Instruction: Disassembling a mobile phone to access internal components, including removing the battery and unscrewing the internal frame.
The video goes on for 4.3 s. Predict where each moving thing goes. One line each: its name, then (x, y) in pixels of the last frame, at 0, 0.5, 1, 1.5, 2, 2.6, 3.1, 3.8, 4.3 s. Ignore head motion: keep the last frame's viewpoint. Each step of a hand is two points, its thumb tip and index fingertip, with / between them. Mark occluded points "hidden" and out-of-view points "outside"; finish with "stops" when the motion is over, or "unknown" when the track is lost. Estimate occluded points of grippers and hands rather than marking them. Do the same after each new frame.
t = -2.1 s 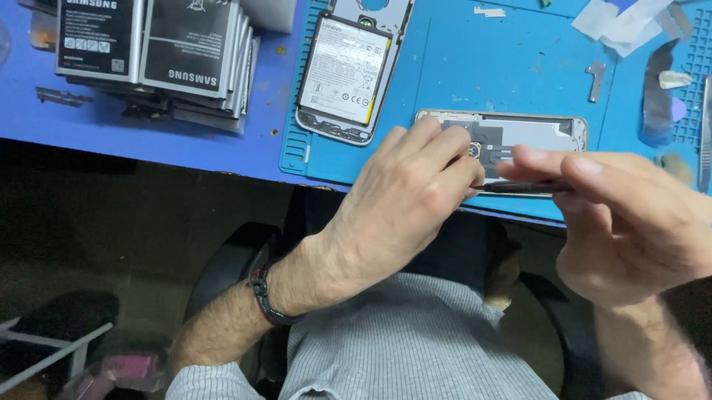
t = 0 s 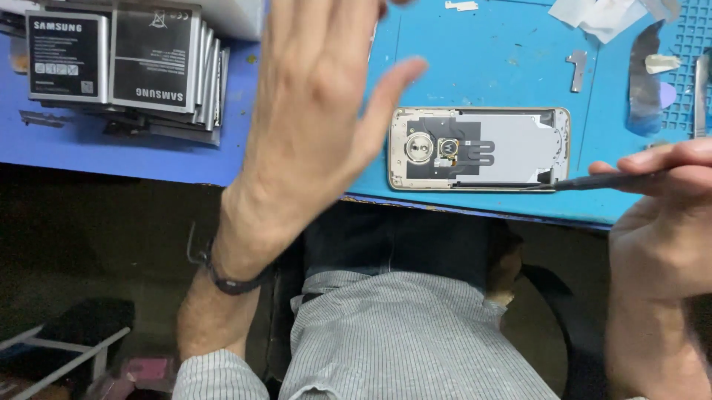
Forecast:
black precision screwdriver: (629, 179) (562, 128) (537, 87) (498, 79) (503, 71) (508, 72) (518, 77) (517, 72) (515, 61)
right hand: (698, 164)/(674, 150) (591, 97)/(583, 105) (559, 64)/(621, 36) (523, 75)/(560, 38) (520, 52)/(564, 28) (542, 37)/(570, 20) (521, 50)/(576, 10) (525, 40)/(564, 1) (515, 42)/outside

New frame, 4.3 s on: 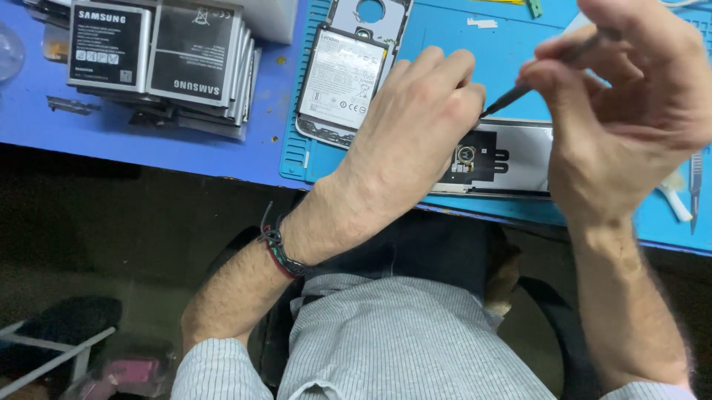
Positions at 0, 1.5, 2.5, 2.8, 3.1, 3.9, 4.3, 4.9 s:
black precision screwdriver: (543, 73) (626, 116) (535, 143) (517, 150) (506, 143) (500, 154) (505, 159) (515, 138)
right hand: (543, 56)/(589, 9) (687, 101)/(677, 70) (550, 130)/(605, 99) (541, 151)/(574, 124) (506, 132)/(548, 127) (510, 136)/(534, 121) (498, 163)/(532, 130) (520, 137)/(551, 97)

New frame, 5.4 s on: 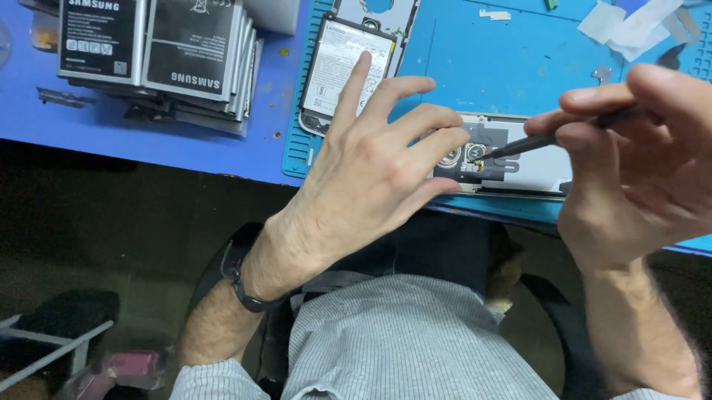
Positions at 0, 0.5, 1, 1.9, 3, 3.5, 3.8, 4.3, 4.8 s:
black precision screwdriver: (556, 137) (545, 140) (544, 141) (544, 139) (631, 127) (624, 126) (630, 124) (585, 164) (563, 158)
left hand: (458, 182)/(457, 136) (460, 188)/(456, 132) (458, 188)/(455, 133) (457, 188)/(456, 133) (378, 7)/(365, 3) (353, 31)/(371, 42) (405, 3)/(385, 14) (460, 190)/(460, 135) (462, 192)/(464, 149)
right hand: (581, 115)/(636, 79) (559, 120)/(609, 90) (558, 121)/(609, 93) (560, 122)/(609, 92) (696, 116)/(683, 86) (672, 111)/(671, 87) (689, 113)/(681, 81) (529, 153)/(533, 130) (507, 151)/(516, 128)

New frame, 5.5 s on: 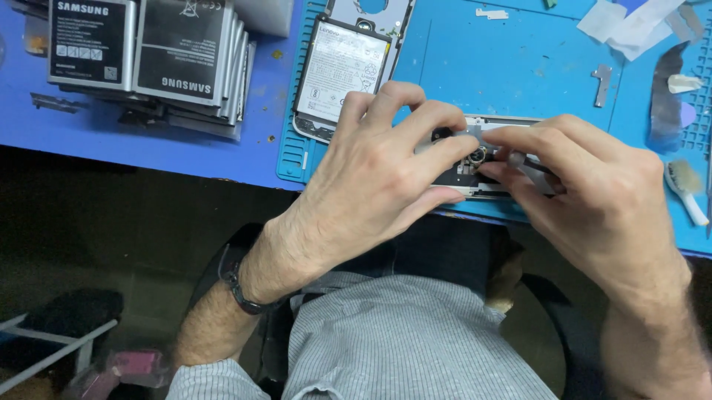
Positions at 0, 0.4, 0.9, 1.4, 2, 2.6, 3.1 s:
black precision screwdriver: (538, 169) (541, 164) (636, 92) (586, 145) (564, 146) (527, 147) (532, 136)
left hand: (459, 199)/(468, 143) (460, 198)/(462, 149) (461, 196)/(472, 137) (462, 192)/(463, 138) (452, 188)/(452, 134) (518, 165)/(522, 142) (517, 162)/(524, 138)
right hand: (489, 163)/(489, 133) (491, 159)/(496, 132) (626, 112)/(625, 56) (624, 129)/(678, 118) (600, 134)/(653, 126) (540, 126)/(570, 129) (580, 110)/(593, 104)

